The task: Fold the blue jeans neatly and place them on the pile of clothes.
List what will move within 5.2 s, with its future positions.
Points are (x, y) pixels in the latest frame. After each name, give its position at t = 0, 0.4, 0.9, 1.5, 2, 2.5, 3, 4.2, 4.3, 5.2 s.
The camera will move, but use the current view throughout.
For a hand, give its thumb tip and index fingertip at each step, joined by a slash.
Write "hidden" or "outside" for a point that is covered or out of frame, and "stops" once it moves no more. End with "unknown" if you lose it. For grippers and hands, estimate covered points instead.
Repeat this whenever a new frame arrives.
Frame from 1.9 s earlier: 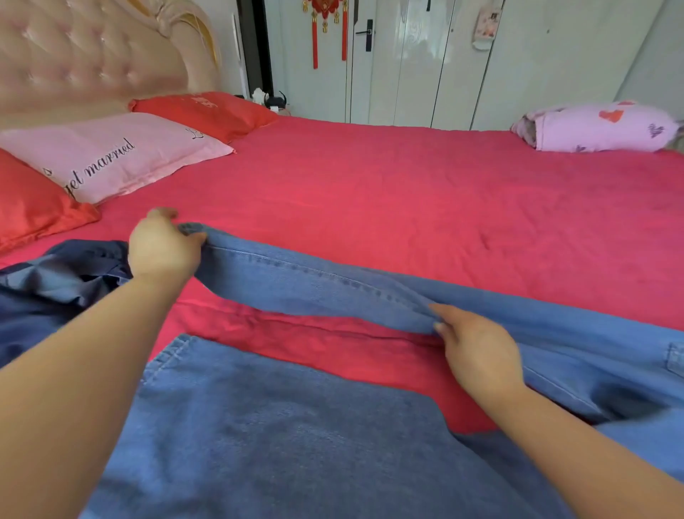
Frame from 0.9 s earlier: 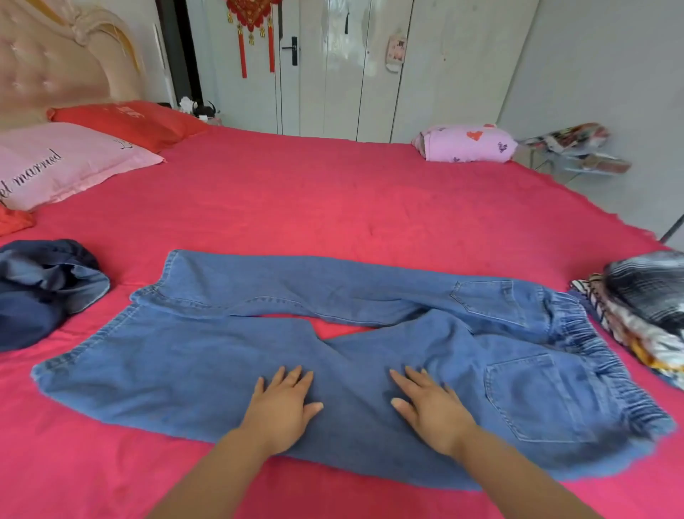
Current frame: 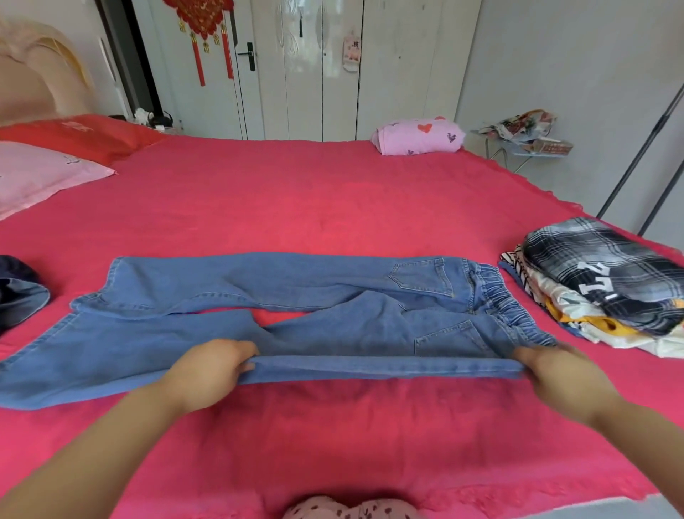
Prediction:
blue jeans: (315, 332) (312, 342) (296, 398) (315, 302) (322, 310) (318, 305) (295, 291) (295, 291) (295, 291) (286, 278)
left hand: (251, 355)/(243, 368) (240, 357)/(230, 371) (195, 380)/(174, 404) (239, 240)/(232, 246) (284, 266)/(278, 265) (318, 258)/(317, 247) (355, 306)/(347, 287) (163, 311)/(152, 287) (124, 296)/(88, 283) (112, 217)/(78, 199)
right hand: (524, 363)/(509, 360) (544, 371)/(522, 363) (580, 416)/(545, 399) (469, 270)/(478, 269) (441, 287)/(453, 294) (417, 282)/(418, 273) (400, 302)/(398, 293) (302, 340)/(289, 329) (306, 346)/(287, 321) (310, 255)/(303, 256)

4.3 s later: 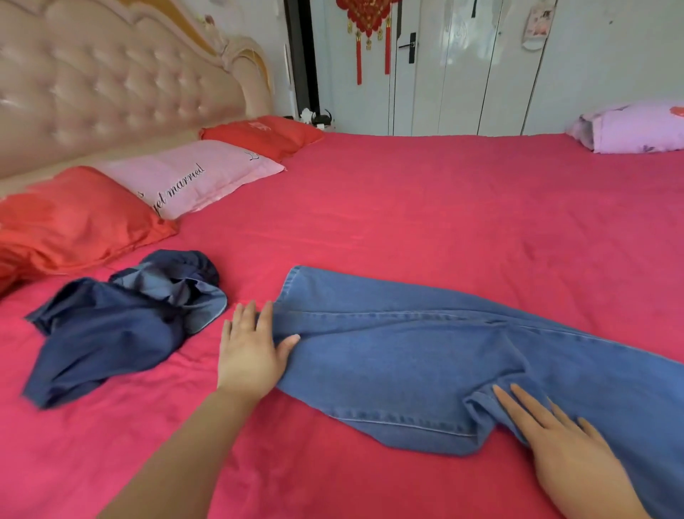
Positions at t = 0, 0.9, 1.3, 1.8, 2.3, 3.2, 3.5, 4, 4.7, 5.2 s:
blue jeans: (540, 375) (507, 343) (480, 353) (493, 339) (509, 392) (509, 414) (542, 418) outside outside outside
left hand: (301, 331)/(265, 303) (298, 226)/(268, 201) (276, 282)/(272, 304) (256, 304)/(256, 308) (218, 352)/(203, 362) (241, 307)/(252, 294) (303, 278)/(289, 278) (515, 457)/(499, 414) (330, 327)/(310, 348) (496, 488)/(464, 405)
right hand: (553, 483)/(503, 412) (540, 308)/(536, 311) (474, 337)/(475, 334) (526, 401)/(477, 355) (478, 458)/(458, 379) (393, 397)/(412, 346) (394, 384)/(394, 362) (508, 398)/(510, 381) (506, 412)/(499, 369) (496, 484)/(486, 419)

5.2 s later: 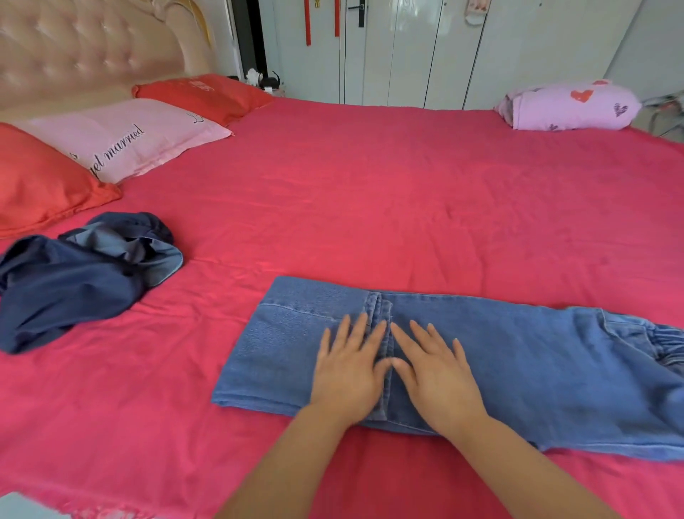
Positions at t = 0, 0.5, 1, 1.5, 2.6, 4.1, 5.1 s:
blue jeans: (486, 364) (486, 364) (451, 355) (457, 352) (399, 358) (336, 347) (307, 337)
left hand: (393, 360)/(380, 318) (452, 389)/(431, 350) (535, 392)/(496, 349) (547, 393)/(494, 351) (448, 323)/(443, 318) (290, 280)/(326, 291) (305, 338)/(289, 303)
right hand: (393, 357)/(394, 325) (485, 410)/(467, 364) (678, 378)/outside outside (518, 396)/(501, 356) (335, 285)/(358, 285) (298, 357)/(311, 335)

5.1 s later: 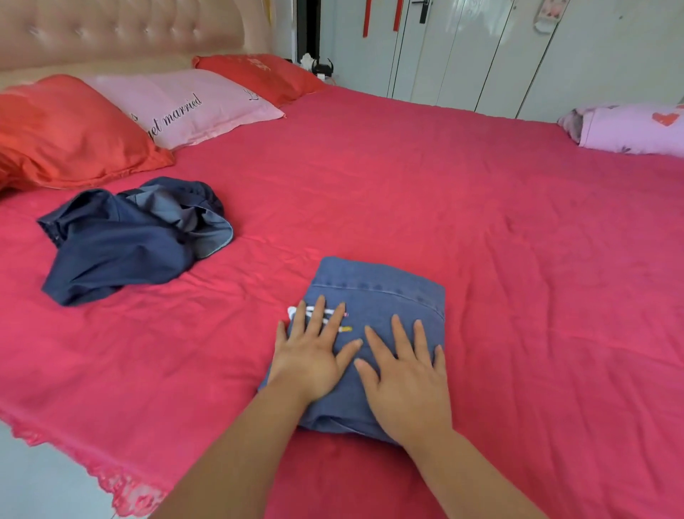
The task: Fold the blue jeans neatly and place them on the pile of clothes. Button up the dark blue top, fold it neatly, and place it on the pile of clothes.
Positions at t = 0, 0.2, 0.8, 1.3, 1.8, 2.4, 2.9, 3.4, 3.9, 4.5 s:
blue jeans: (361, 337) (361, 337) (384, 339) outside outside outside stops
left hand: (359, 336)/(343, 296) (355, 326)/(344, 293) (346, 304)/(323, 309) outside outside outside outside outside (460, 319)/(440, 276) (150, 271)/(153, 244)
right hand: (357, 358)/(365, 334) (376, 347)/(379, 309) (418, 356)/(451, 303) outside outside outside outside outside (529, 342)/(512, 296) (274, 317)/(267, 290)

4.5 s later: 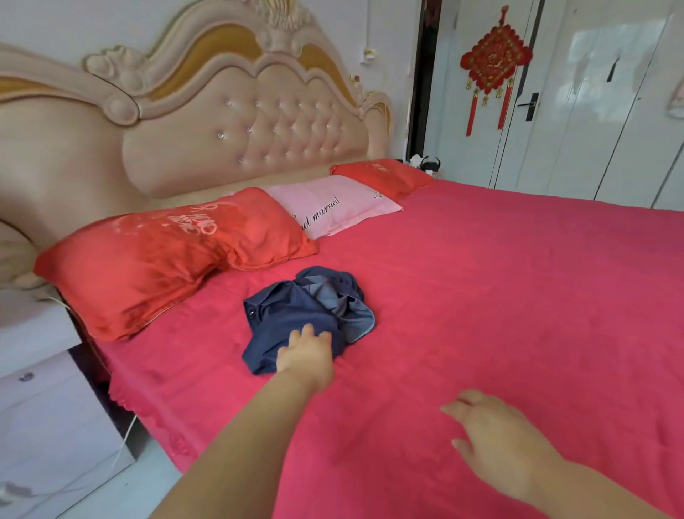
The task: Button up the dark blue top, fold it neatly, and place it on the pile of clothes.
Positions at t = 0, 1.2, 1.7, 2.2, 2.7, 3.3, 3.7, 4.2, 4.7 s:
dark blue button-up top: (305, 314) (631, 507) outside outside outside outside outside outside hidden
left hand: (325, 357)/(326, 332) outside/(681, 501) outside outside outside (681, 495)/(660, 461) outside outside unknown
right hand: (444, 428)/(431, 395) outside outside outside outside outside outside unknown

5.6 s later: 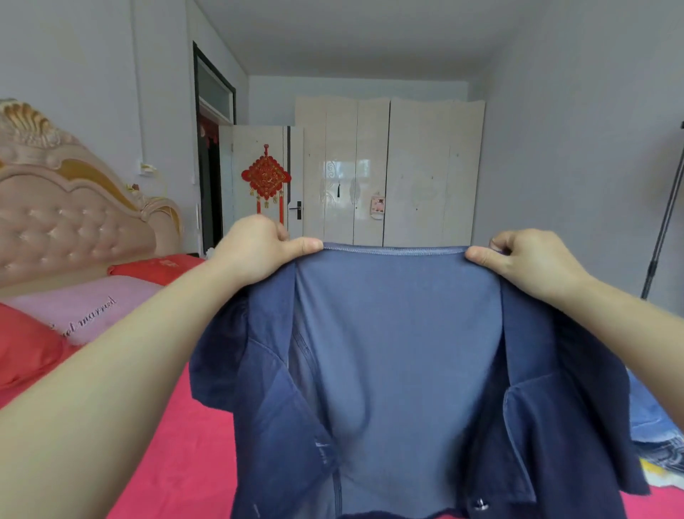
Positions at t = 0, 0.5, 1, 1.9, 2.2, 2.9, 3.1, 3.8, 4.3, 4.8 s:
dark blue button-up top: (401, 385) (376, 407) (370, 446) (375, 461) (377, 458) (377, 449) (375, 448) (379, 451) (380, 458) (382, 457)
left hand: (322, 237)/(269, 250) (334, 330)/(310, 340) (335, 387)/(326, 373) (354, 440)/(353, 432) (357, 436)/(345, 430) (371, 422)/(377, 422) (369, 424)/(378, 424) (374, 429)/(377, 427) (374, 432)/(375, 432) (375, 425)/(375, 429)
right hand: (464, 246)/(510, 264) (409, 332)/(430, 341) (392, 386)/(400, 376) (391, 449)/(388, 440) (393, 443)/(396, 444) (379, 434)/(378, 433) (378, 433)/(379, 431) (378, 423)/(378, 423) (382, 435)/(381, 423) (385, 436)/(384, 421)

